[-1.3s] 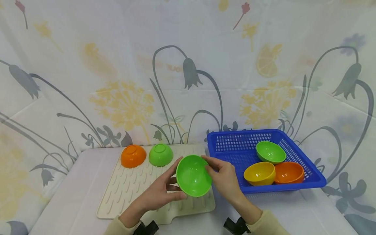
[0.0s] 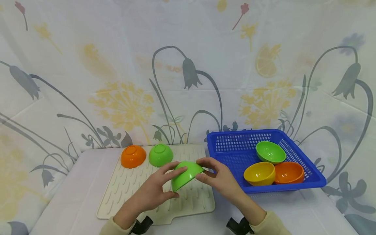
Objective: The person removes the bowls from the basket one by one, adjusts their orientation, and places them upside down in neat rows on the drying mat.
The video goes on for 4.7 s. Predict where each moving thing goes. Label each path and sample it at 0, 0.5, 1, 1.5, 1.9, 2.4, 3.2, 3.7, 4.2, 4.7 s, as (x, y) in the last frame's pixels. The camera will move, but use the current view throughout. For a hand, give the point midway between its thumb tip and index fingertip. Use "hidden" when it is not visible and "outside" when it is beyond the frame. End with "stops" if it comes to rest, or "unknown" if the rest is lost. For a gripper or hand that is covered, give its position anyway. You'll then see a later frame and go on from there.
green plastic bowl: (186, 175) (187, 176) (186, 178) (180, 171) (177, 166) (182, 164) (185, 155) stops
left hand: (185, 182) (183, 181) (181, 176) (178, 170) (177, 166) (179, 163) (183, 154) stops
right hand: (198, 166) (197, 168) (197, 171) (194, 169) (188, 165) (190, 162) (194, 153) stops

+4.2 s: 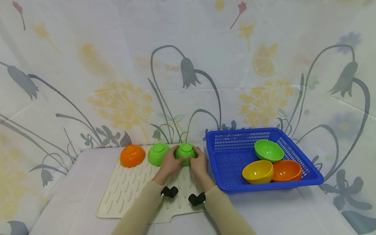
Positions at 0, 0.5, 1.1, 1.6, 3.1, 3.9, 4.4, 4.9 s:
yellow plastic bowl: (258, 172) (258, 172) (258, 172) (258, 172) (258, 172) (257, 166) (245, 157) (226, 164)
right hand: (193, 151) (193, 150) (187, 144) (192, 130) (260, 162) (261, 156) (251, 148) (233, 154)

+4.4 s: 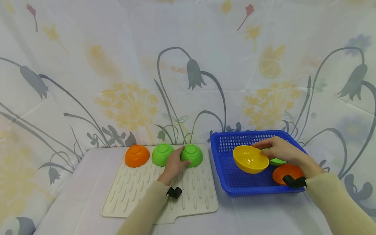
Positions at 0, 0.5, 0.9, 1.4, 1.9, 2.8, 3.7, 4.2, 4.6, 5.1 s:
yellow plastic bowl: (251, 159) (231, 166) (222, 171) (211, 178) (206, 180) (203, 175) (202, 180) (204, 181) (202, 182) (198, 185)
left hand: (189, 153) (188, 152) (187, 155) (201, 176) (200, 176) (195, 175) (197, 186) (197, 185) (194, 179) (191, 182)
right hand: (256, 150) (238, 156) (231, 161) (223, 167) (219, 168) (216, 168) (211, 170) (212, 173) (211, 174) (206, 177)

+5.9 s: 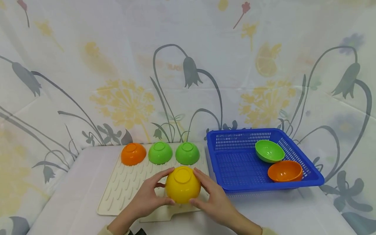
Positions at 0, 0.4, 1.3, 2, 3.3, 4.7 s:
yellow plastic bowl: (183, 185) (175, 185) (148, 178) (131, 179) stops
left hand: (178, 184) (173, 182) (146, 176) (131, 177) stops
right hand: (192, 183) (185, 183) (158, 173) (141, 175) (142, 166) (258, 123)

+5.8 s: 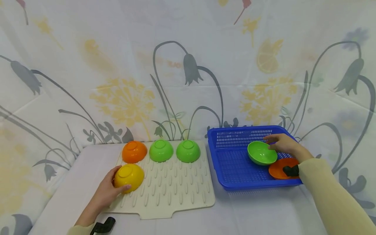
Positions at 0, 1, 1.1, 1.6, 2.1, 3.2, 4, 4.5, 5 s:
green plastic bowl: (262, 153) (259, 153) (258, 153) (252, 148) (237, 155) (200, 178) (190, 176) (187, 174) (185, 172)
left hand: (129, 175) (129, 175) (129, 175) (130, 174) (130, 175) (169, 173) (183, 176) (180, 175) (179, 177)
right hand: (266, 143) (266, 146) (265, 145) (261, 140) (246, 145) (210, 164) (202, 163) (203, 164) (199, 165)

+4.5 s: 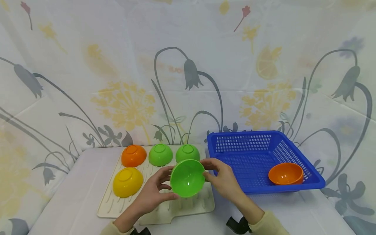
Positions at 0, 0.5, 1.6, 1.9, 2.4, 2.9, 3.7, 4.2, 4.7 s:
green plastic bowl: (187, 178) (184, 176) (184, 183) (182, 185) (179, 180) (175, 180) (161, 178) stops
left hand: (180, 179) (178, 181) (177, 180) (177, 183) (175, 179) (171, 179) (160, 174) stops
right hand: (203, 168) (199, 170) (194, 175) (193, 177) (191, 175) (183, 176) (170, 174) stops

